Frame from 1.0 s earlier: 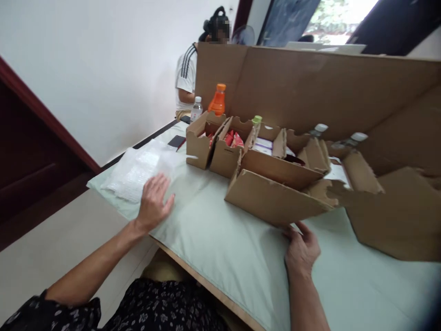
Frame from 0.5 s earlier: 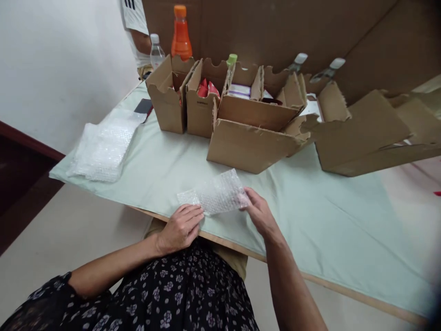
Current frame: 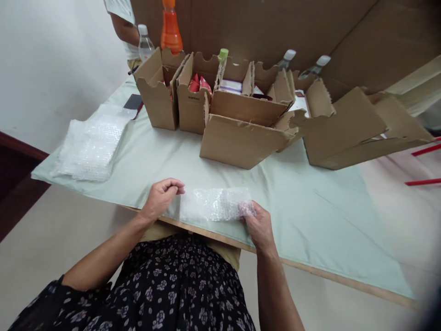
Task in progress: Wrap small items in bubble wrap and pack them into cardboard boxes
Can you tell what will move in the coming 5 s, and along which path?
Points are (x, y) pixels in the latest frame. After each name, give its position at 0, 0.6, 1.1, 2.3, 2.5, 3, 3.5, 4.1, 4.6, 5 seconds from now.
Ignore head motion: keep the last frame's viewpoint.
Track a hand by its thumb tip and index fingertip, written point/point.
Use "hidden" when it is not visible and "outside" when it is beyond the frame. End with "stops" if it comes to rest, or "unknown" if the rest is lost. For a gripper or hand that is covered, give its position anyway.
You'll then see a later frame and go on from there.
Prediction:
small bubble wrap sheet: (216, 204) (215, 210) (229, 201) (218, 203) (219, 204) (224, 202) (223, 202) (220, 203) (220, 207) (221, 210)
left hand: (177, 187)/(183, 188) (206, 187)/(209, 190) (233, 207)/(242, 208) (202, 237)/(214, 217) (198, 232)/(211, 216) (198, 202)/(199, 200) (190, 195)/(196, 185) (189, 196)/(188, 198) (188, 196)/(187, 186) (187, 194)/(186, 198)
right hand: (240, 203)/(242, 213) (242, 211)/(238, 219) (257, 223)/(261, 226) (234, 239)/(232, 228) (244, 239)/(238, 234) (246, 230)/(252, 217) (247, 211)/(248, 211) (245, 204)/(250, 210) (247, 212)/(249, 208) (247, 211)/(249, 205)

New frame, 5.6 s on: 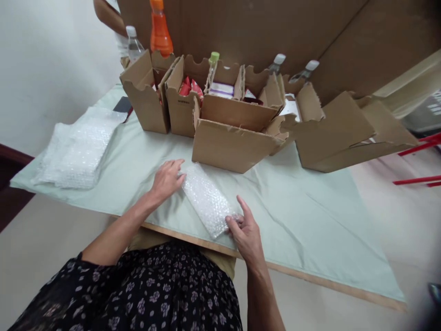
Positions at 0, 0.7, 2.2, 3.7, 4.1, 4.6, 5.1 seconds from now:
small bubble wrap sheet: (207, 200) (195, 206) (192, 202) (191, 210) (200, 218) (213, 217) (309, 117)
left hand: (180, 175)/(184, 164) (186, 232)/(196, 228) (179, 221)/(187, 219) (189, 212)/(189, 200) (197, 223)/(201, 215) (202, 214)/(208, 208) (207, 142)/(218, 140)
right hand: (228, 215)/(236, 197) (212, 239)/(207, 227) (202, 224)/(199, 217) (199, 216)/(195, 214) (202, 219)/(203, 210) (227, 215)/(227, 219) (317, 121)/(314, 119)

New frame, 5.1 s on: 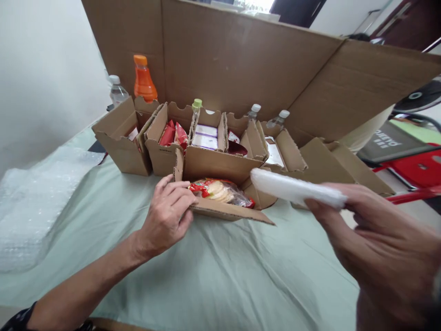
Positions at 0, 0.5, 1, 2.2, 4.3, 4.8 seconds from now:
small bubble wrap sheet: (296, 189) (210, 170) (192, 173) (180, 183) (286, 225) (307, 220)
cardboard box with red cracker packet: (220, 193) (217, 199) (218, 192) (224, 188) (286, 214) (295, 204)
left hand: (187, 203)/(200, 202) (187, 207)/(198, 207) (178, 199)/(182, 184) (175, 231)/(167, 200) (278, 255)/(268, 223) (299, 259)/(277, 222)
right hand: (307, 197)/(302, 192) (218, 170)/(214, 175) (212, 172)/(201, 169) (255, 238)/(254, 215) unknown

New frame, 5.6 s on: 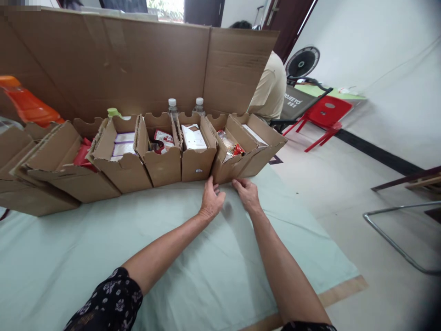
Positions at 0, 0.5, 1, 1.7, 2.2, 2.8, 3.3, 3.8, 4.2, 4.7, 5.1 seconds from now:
cardboard box with red cracker packet: (231, 153) (232, 152) (223, 146) stops
cardboard box with white carton: (197, 148) (197, 148) (197, 148) (231, 229) (219, 234) (113, 195) stops
left hand: (224, 193)/(214, 175) (223, 192)/(221, 172) (202, 210)/(203, 192) (158, 256)/(156, 224) (170, 265)/(164, 224) (101, 237)/(89, 213) outside outside outside outside outside
right hand: (233, 179)/(232, 181) (235, 177)/(236, 175) (215, 166)/(215, 152) (285, 284)/(280, 265) (238, 276)/(248, 248) (169, 219)/(179, 205) (171, 218)/(178, 212) (173, 220)/(177, 214) (165, 226)/(170, 221) (101, 256)/(112, 246) (128, 237)/(131, 239)

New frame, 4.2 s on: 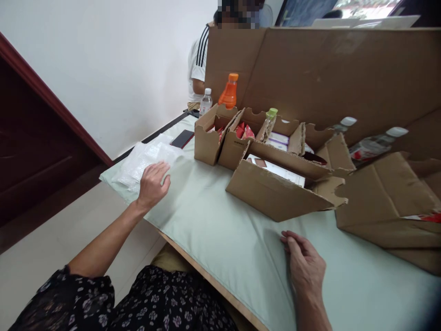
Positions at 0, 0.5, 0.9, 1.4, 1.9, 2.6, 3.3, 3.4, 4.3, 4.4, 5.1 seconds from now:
long bubble wrap sheet: (158, 164) (221, 214) (230, 237) (251, 241) (248, 242) (251, 253) (259, 263) (256, 260) (249, 248) (247, 246) (244, 245)
left hand: (169, 177)/(175, 167) (192, 248)/(203, 252) (204, 259)/(208, 264) (199, 230)/(203, 238) (253, 267)/(261, 261) (291, 291)/(293, 291) (315, 289)/(305, 288) (305, 291)/(303, 282) (224, 204)/(224, 200) (223, 203)/(223, 197) (239, 190)/(242, 176)
right hand: (286, 234)/(283, 232) (257, 219)/(249, 215) (274, 221)/(256, 220) (293, 263)/(293, 264) (301, 283)/(299, 291) (316, 302)/(292, 296) (319, 298)/(336, 286) (326, 289)/(322, 285) (314, 262)/(313, 258) (310, 262)/(312, 258) (287, 209)/(292, 207)

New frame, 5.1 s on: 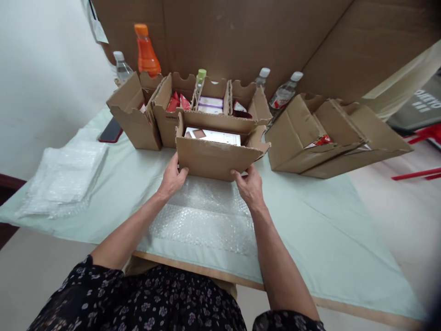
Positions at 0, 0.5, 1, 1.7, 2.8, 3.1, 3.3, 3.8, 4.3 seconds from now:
long bubble wrap sheet: (205, 214) (207, 211) (209, 211) (202, 207) (206, 209) (208, 208) (213, 206) (211, 214) (209, 211)
left hand: (187, 166)/(186, 150) (199, 213)/(212, 201) (183, 211)/(181, 193) (173, 191)/(168, 175) (186, 241)/(191, 220) (183, 239)/(188, 217) (165, 221)/(175, 211) (159, 211)/(158, 210) (162, 201)/(161, 199)
right hand: (231, 168)/(235, 165) (222, 205)/(217, 196) (241, 213)/(247, 199) (234, 198)/(241, 186) (264, 246)/(257, 231) (264, 234)/(259, 231) (275, 236)/(270, 235) (268, 238)/(266, 234) (261, 227)/(264, 229)

